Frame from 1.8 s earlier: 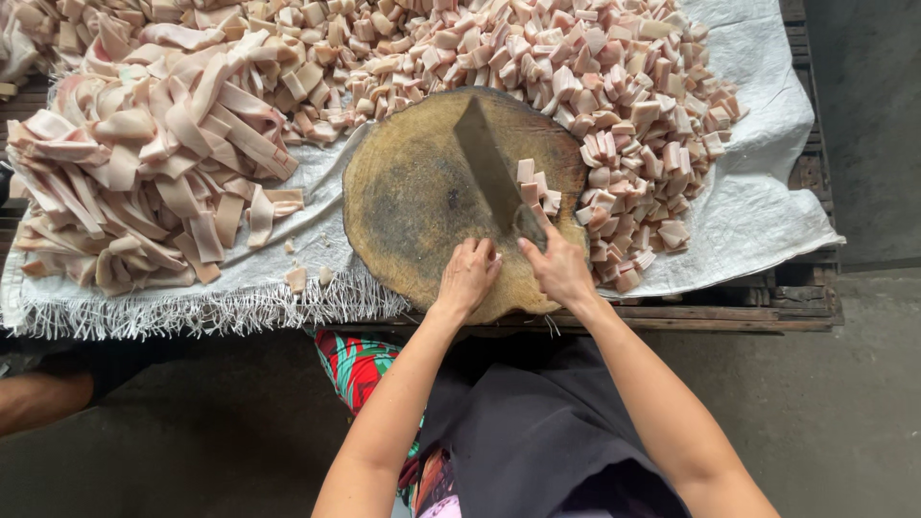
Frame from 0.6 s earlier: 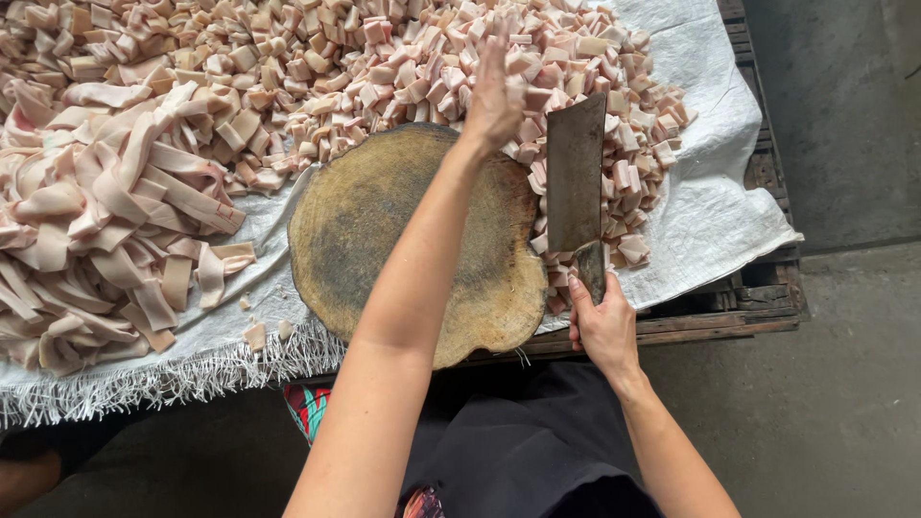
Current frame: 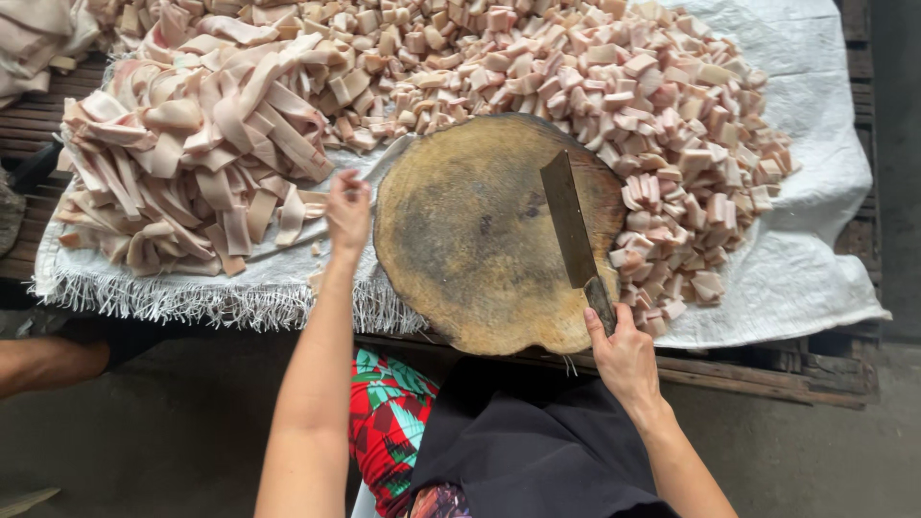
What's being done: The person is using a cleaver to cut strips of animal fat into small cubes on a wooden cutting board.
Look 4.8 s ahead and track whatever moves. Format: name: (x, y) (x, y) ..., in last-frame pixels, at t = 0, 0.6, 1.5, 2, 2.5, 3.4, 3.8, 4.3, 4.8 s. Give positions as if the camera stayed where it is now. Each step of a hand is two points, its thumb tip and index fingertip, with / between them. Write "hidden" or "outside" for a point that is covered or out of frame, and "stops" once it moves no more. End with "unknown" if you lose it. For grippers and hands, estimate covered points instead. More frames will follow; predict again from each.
steel cleaver: (573, 233) (578, 268) (577, 239) (570, 233) (574, 231) (572, 231) (575, 231) (577, 226) (582, 226)
bunch of long pale fat strips: hidden (270, 146) (292, 174) (234, 136) (433, 200) stops
small bunch of curved fat strips: hidden hidden hidden (321, 249) (321, 249) (324, 251) (324, 167) (474, 197) (474, 197)
left hand: (367, 184)/(358, 171) (304, 122)/(225, 85) (341, 181)/(310, 182) (274, 165)/(235, 116) (466, 220)/(438, 183) (323, 219)/(304, 212) (332, 170)/(320, 146) (319, 232)/(297, 212) (340, 197)/(312, 177)
right hand: (589, 311)/(606, 307) (588, 346)/(609, 340) (584, 317)/(606, 312) (580, 314)/(602, 307) (582, 309)/(602, 305) stops

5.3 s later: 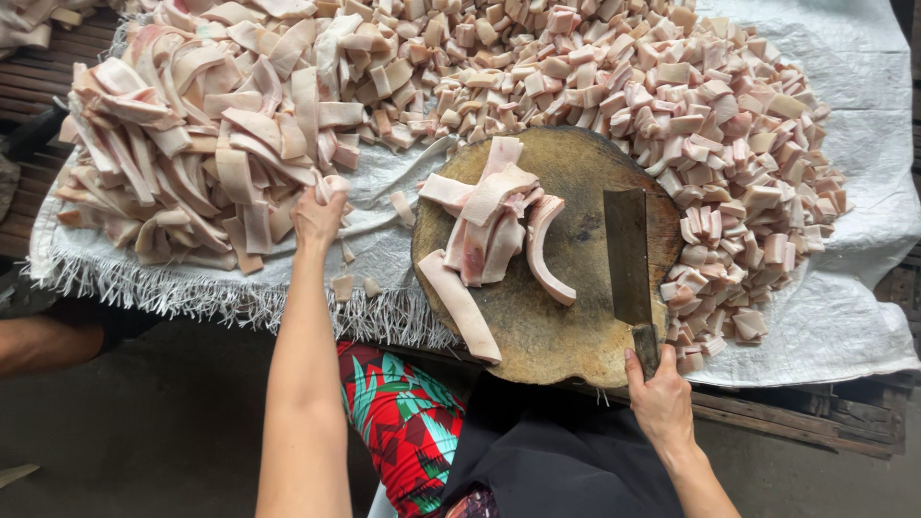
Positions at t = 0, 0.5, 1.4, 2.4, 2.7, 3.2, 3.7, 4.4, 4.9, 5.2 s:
steel cleaver: (630, 269) (629, 272) (563, 271) (700, 284) (615, 305) (700, 285) (681, 310) (669, 304) stops
wrinkled pink fat piece: (328, 187) (498, 231) (496, 276) (496, 276) (496, 276) (496, 276) hidden hidden hidden hidden
short pale fat strip: (403, 207) (403, 207) (361, 206) (612, 331) (612, 333) (613, 326) (612, 269) hidden hidden hidden
left hand: (344, 190)/(333, 187) (500, 261)/(503, 198) (349, 200)/(352, 193) (586, 320)/(579, 307) (584, 319)/(581, 305) (587, 335)/(585, 319) (611, 272)/(601, 262) (528, 303)/(519, 268) (546, 239)/(542, 228) (509, 240)/(508, 236)
right hand: (628, 352)/(645, 353) (628, 355)/(647, 352) (575, 363)/(585, 355) (683, 408)/(705, 394) (625, 389)/(648, 388) (692, 395)/(707, 380) (676, 398)/(687, 396) (663, 390)/(683, 385) stops

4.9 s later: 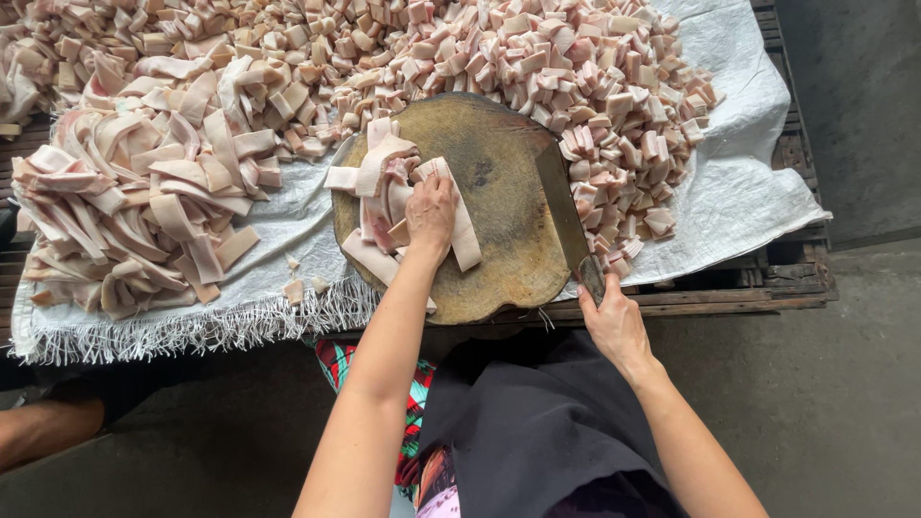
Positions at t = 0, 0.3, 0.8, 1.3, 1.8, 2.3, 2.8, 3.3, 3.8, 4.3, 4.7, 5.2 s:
steel cleaver: (566, 213) (564, 214) (561, 212) (558, 214) (561, 209) (578, 210) (585, 194) (527, 167) (561, 80) (535, 154) (515, 169) (549, 101)
long flat fat strip: (456, 216) (456, 216) (456, 216) (456, 216) (445, 199) (445, 188) (503, 201) (493, 204) (493, 202) (487, 211) (491, 208) (496, 206)
left hand: (453, 191)/(447, 182) (413, 195)/(413, 194) (270, 284)/(286, 266) (305, 298)/(280, 285) (479, 246)/(454, 211) (439, 204)/(434, 179) (470, 215)/(462, 203) (447, 216)/(440, 207) (447, 218)/(439, 209) (446, 221)/(441, 213) (446, 223)/(440, 214) (454, 221)/(447, 212)
right hand: (579, 287)/(601, 280) (579, 285)/(599, 275) (573, 287)/(592, 278) (571, 287)/(592, 272) (574, 284)/(594, 269) (586, 287)/(598, 279) (598, 267)/(607, 270) (549, 233)/(569, 224) (570, 201)/(583, 199) (561, 227)/(572, 238) (537, 236)/(555, 230) (557, 222)/(571, 217)

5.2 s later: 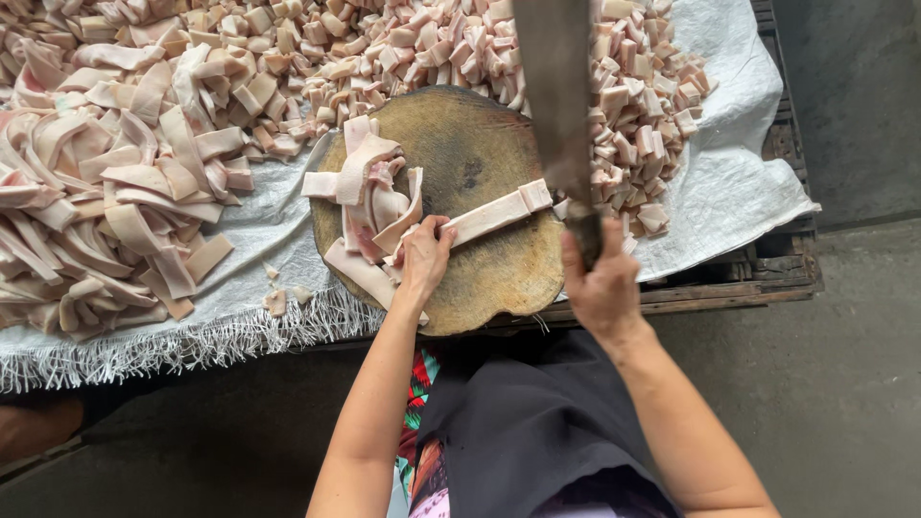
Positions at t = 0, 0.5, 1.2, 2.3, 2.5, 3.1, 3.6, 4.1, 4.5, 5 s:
steel cleaver: (558, 112) (548, 113) (553, 105) (526, 152) (533, 117) (530, 191) (555, 221) (561, 203) (525, 155) (542, 211)
wrinkled pink fat piece: hidden hidden (411, 245) (411, 245) (411, 245) (424, 233) (437, 221) (508, 216) (505, 217) (477, 214)
long flat fat strip: (495, 213) (490, 219) (499, 217) (500, 219) (510, 215) (504, 212) (563, 183) hidden hidden hidden
left hand: (453, 229)/(444, 220) (465, 226)/(456, 218) (477, 223)/(468, 217) (485, 219)/(484, 214) (471, 216)/(469, 206) (442, 228)/(445, 202) (441, 218)/(441, 205) (491, 228)/(483, 219) (487, 226)/(482, 219) (479, 207)/(478, 199)
right hand: (567, 239)/(580, 232) (573, 230)/(585, 230) (567, 228)/(576, 233) (554, 246)/(564, 252) (554, 252)/(565, 248) (572, 284)/(586, 279) (587, 292)/(603, 288) (581, 275)/(595, 272) (549, 254)/(570, 251) (568, 284)/(581, 285)

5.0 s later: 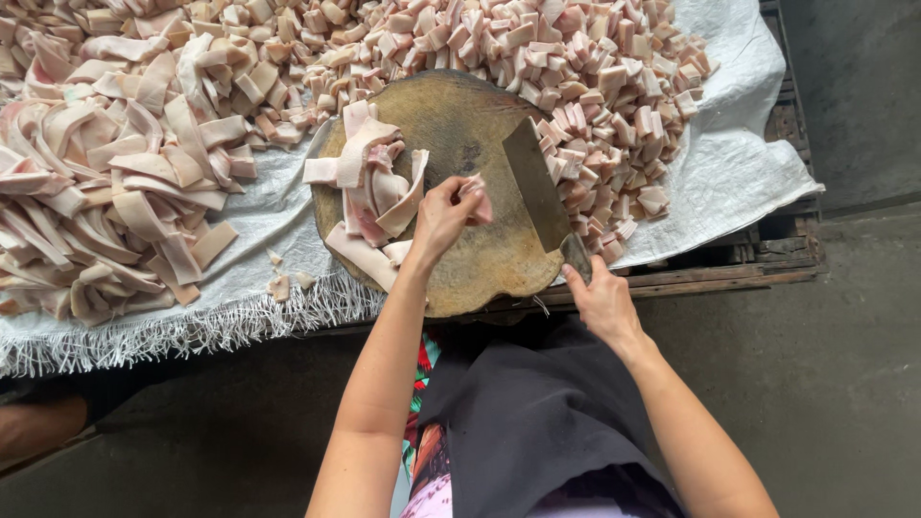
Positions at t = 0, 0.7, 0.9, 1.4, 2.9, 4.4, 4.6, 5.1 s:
steel cleaver: (540, 196) (507, 188) (520, 212) (519, 152) (526, 172) (648, 134) (644, 143) (591, 161)
wrinkled pink fat piece: (475, 200) (503, 219) (489, 229) (489, 227) (509, 234) hidden hidden hidden
handful of pink fat cubes: hidden hidden hidden hidden (551, 154) (581, 99) (597, 11) hidden
left hand: (476, 193)/(475, 185) (488, 222)/(482, 219) (472, 217)/(468, 216) (473, 218)/(476, 206) (499, 230)/(496, 228) (571, 138)/(542, 87) (594, 38)/outside (516, 207)/(502, 192)
right hand: (565, 268)/(579, 270) (536, 260)/(557, 258) (548, 288)/(571, 285) (556, 248)/(573, 249) (560, 261)/(575, 254) (636, 222)/(639, 239) (635, 221)/(636, 238) (608, 250)/(617, 249)

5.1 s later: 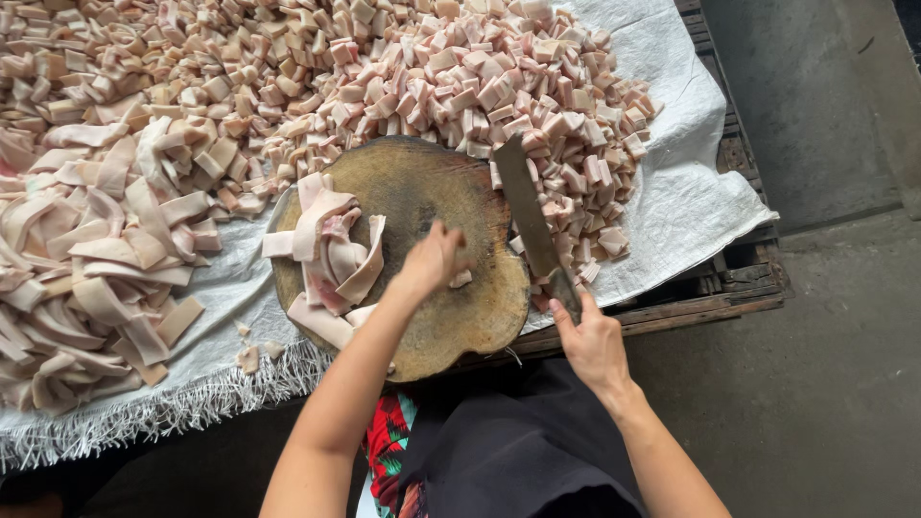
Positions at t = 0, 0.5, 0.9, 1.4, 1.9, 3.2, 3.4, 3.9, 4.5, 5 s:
steel cleaver: (530, 219) (509, 250) (514, 245) (507, 261) (515, 256) (465, 247) (476, 211) (468, 251) (451, 251) (464, 311)
small fat cube: (460, 278) (391, 129) hidden hidden hidden hidden hidden hidden hidden hidden
curved pale fat strip: (367, 270) (372, 258) (376, 248) (462, 296) (464, 295) (448, 281) (448, 279) (447, 282) (442, 280) (448, 260)
left hand: (469, 264)/(455, 249) (410, 163)/(417, 129) (374, 267)/(369, 257) (448, 307)/(452, 283) (441, 304)/(425, 296) (430, 286)/(424, 281) (434, 281)/(429, 274) (436, 275)/(434, 269) (434, 273)/(431, 263) (369, 329)/(366, 302)
right hand: (555, 304)/(566, 300) (528, 322)/(548, 316) (535, 316)/(550, 307) (534, 333)/(552, 322) (538, 331)/(551, 317) (503, 320)/(521, 310) (516, 298)/(531, 295) (503, 318)/(520, 311) (492, 320)/(508, 314) (518, 369)/(534, 359)

